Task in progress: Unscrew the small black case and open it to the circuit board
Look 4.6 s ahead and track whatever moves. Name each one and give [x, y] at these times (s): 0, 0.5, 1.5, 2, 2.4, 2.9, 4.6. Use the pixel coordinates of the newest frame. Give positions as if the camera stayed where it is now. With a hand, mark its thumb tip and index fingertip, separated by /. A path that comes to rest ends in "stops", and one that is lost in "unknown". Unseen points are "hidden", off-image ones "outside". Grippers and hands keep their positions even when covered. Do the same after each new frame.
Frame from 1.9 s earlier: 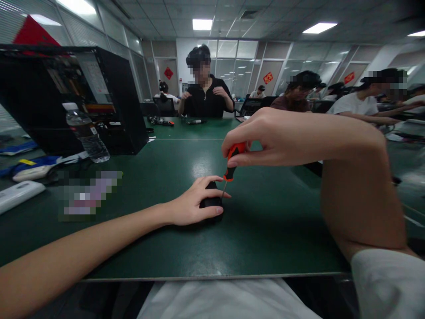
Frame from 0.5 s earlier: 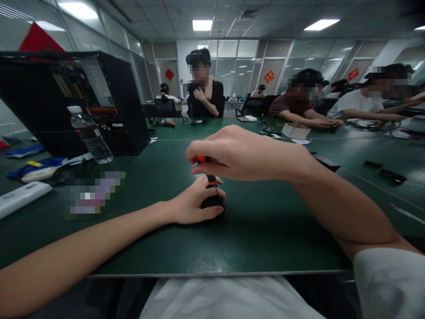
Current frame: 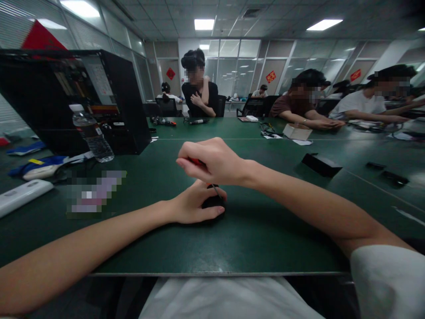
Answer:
orange and black screwdriver: [205, 175] [205, 167] [207, 170] [229, 172] [235, 169] [223, 169] [231, 173]
left hand: [223, 211]/[225, 202] [223, 211]/[225, 201] [222, 212]/[225, 202] [223, 212]/[227, 202] [223, 212]/[227, 202] [226, 201]/[232, 194] [216, 190]/[219, 182]
right hand: [179, 164]/[187, 170] [180, 152]/[186, 161] [178, 157]/[192, 162] [225, 166]/[223, 174] [233, 168]/[223, 168] [211, 179]/[205, 181] [231, 169]/[231, 178]

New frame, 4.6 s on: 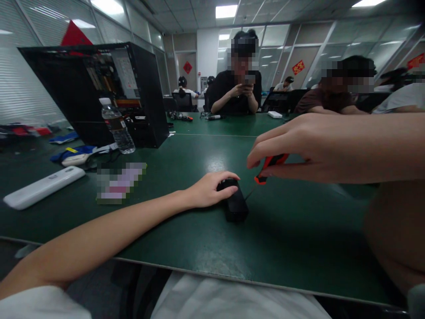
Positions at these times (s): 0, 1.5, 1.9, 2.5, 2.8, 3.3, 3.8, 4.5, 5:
orange and black screwdriver: [264, 174] hidden [258, 172] [258, 171] [259, 170] [257, 169] [256, 169] [264, 178] [337, 209]
small black case with circuit board: [233, 203] [249, 208] [249, 207] [252, 207] [252, 207] [252, 207] [251, 208] [249, 208] [246, 215]
flat black case lid: [233, 196] [248, 200] [248, 200] [253, 201] [253, 201] [254, 201] [253, 201] [250, 203] [248, 209]
left hand: [237, 190]/[241, 182] [244, 215]/[243, 196] [244, 215]/[245, 194] [251, 196]/[253, 206] [250, 197]/[253, 206] [250, 197]/[252, 206] [249, 197]/[252, 206] [256, 219]/[260, 197] [258, 225]/[255, 207]

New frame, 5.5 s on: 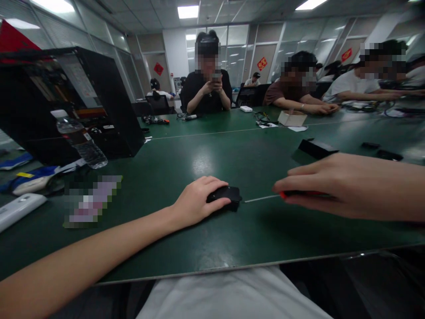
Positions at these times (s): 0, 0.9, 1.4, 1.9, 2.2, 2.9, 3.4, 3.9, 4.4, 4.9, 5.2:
orange and black screwdriver: [287, 194] [260, 169] [257, 171] [254, 184] [259, 181] [264, 169] [264, 171] [257, 184] [266, 172] [253, 180] [245, 179]
small black case with circuit board: [224, 198] [212, 186] [212, 185] [218, 187] [219, 187] [218, 188] stops
flat black case lid: [224, 192] [211, 181] [213, 180] [218, 181] stops
left hand: [229, 201]/[229, 187] [215, 188]/[214, 177] [216, 185]/[215, 176] [221, 187]/[220, 178] [221, 188]/[221, 179] [221, 187]/[220, 179] [223, 190]/[221, 180] [226, 192]/[223, 183] [225, 191]/[222, 183] [225, 191]/[223, 182] [223, 193]/[223, 179]
right hand: [289, 196]/[276, 195] [257, 161]/[271, 170] [252, 165]/[261, 173] [250, 181]/[260, 180] [251, 175]/[266, 179] [260, 162]/[277, 170] [259, 163]/[273, 172] [250, 178]/[265, 184] [261, 164]/[276, 171] [244, 173]/[252, 183] [244, 183]/[241, 179]

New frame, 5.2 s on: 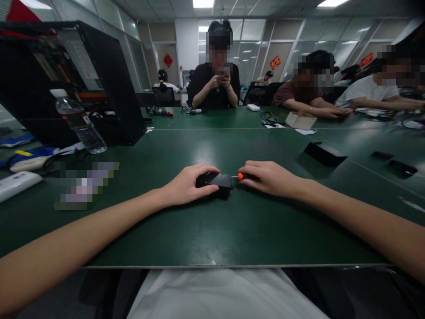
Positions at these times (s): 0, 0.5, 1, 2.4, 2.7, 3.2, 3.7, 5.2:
orange and black screwdriver: [243, 176] [244, 170] [244, 170] [248, 164] [248, 164] [243, 173] [242, 177] [234, 178]
small black case with circuit board: [215, 186] [213, 184] [213, 181] [213, 177] [215, 179] [210, 183] [215, 191] [215, 190]
flat black case lid: [216, 179] [214, 176] [213, 174] [208, 163] [208, 163] [210, 176] [217, 185] [217, 182]
left hand: [218, 188]/[220, 174] [208, 186]/[209, 175] [209, 183]/[212, 170] [211, 179]/[212, 167] [209, 175]/[211, 169] [211, 185]/[211, 175] [217, 196]/[219, 181] [212, 188]/[213, 175]
right hand: [242, 181]/[239, 177] [245, 175]/[243, 172] [245, 174]/[243, 172] [247, 169]/[246, 171] [247, 168]/[245, 171] [244, 179]/[241, 175] [245, 183]/[242, 178] [237, 184]/[231, 184]

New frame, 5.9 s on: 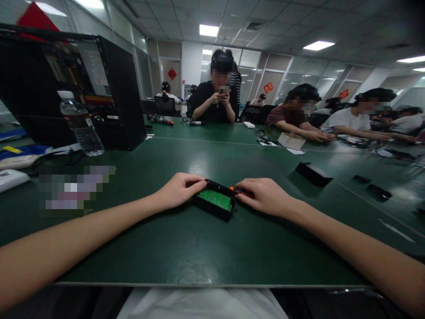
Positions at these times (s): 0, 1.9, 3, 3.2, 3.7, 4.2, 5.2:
orange and black screwdriver: [234, 190] [219, 188] stops
small black case with circuit board: [214, 202] [214, 202] [212, 202] [213, 202] [212, 203] [211, 205] [210, 210]
flat black case lid: [218, 188] [206, 174] [207, 178] [206, 178] [202, 179] [200, 179] [197, 175]
left hand: [208, 184]/[211, 186] [196, 175]/[199, 169] [196, 189]/[204, 188] [197, 188]/[204, 183] [197, 187]/[196, 188] [197, 183]/[200, 174] [190, 181]/[200, 172]
right hand: [237, 195]/[235, 193] [253, 195]/[236, 200] [224, 203]/[218, 189] [215, 218]/[211, 192] [214, 217]/[209, 194] [217, 217]/[206, 195] [219, 219]/[210, 206]

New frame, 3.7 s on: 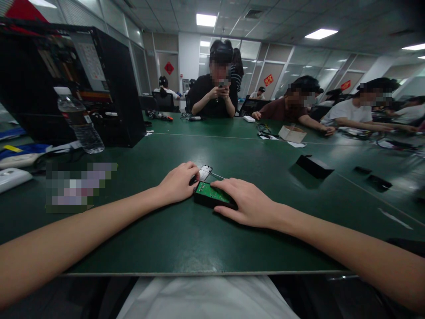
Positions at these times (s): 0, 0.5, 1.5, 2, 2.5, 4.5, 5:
small black case with circuit board: [214, 196] [213, 198] [213, 203] [213, 204] [211, 204] [368, 201] [368, 208]
flat black case lid: [203, 174] [202, 174] [199, 170] [202, 172] [203, 172] [218, 181] [240, 209]
left hand: [199, 182]/[198, 182] [198, 178]/[201, 169] [191, 175]/[201, 167] [195, 176]/[203, 170] [195, 174]/[203, 171] [211, 176]/[211, 184] [225, 206]/[237, 208]
right hand: [216, 210]/[211, 188] [220, 209]/[208, 189] [221, 212]/[212, 199] [221, 212]/[212, 201] [220, 209]/[211, 200] [362, 194]/[379, 196] [281, 203]/[277, 198]

